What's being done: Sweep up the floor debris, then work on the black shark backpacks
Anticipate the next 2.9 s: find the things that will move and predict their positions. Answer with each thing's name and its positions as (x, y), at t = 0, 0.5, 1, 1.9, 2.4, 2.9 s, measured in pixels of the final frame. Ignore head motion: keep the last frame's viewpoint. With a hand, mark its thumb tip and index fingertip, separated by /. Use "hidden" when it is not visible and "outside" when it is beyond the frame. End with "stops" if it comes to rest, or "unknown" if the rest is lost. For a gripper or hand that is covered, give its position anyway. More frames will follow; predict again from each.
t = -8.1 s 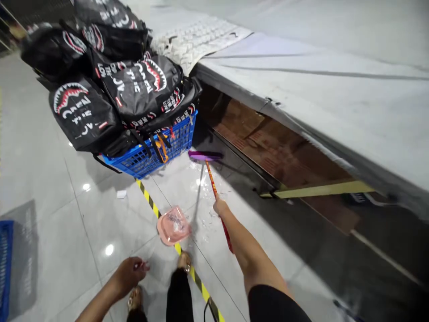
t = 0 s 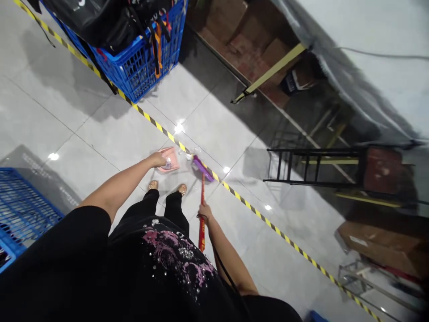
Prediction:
pink dustpan with long white handle: hidden hidden (164, 161) (130, 210) (120, 228) (207, 231)

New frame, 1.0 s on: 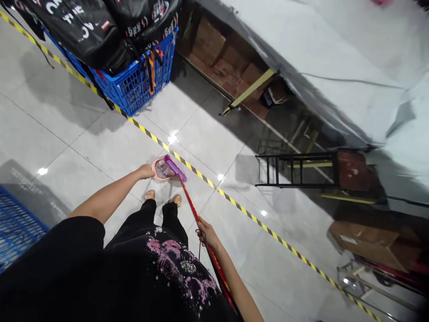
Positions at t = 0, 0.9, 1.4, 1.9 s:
pink dustpan with long white handle: (162, 169) (129, 219) (120, 238) (207, 235)
left hand: (159, 173)/(155, 173) (102, 248)/(100, 247) (109, 255)/(107, 252) (184, 245)/(177, 249)

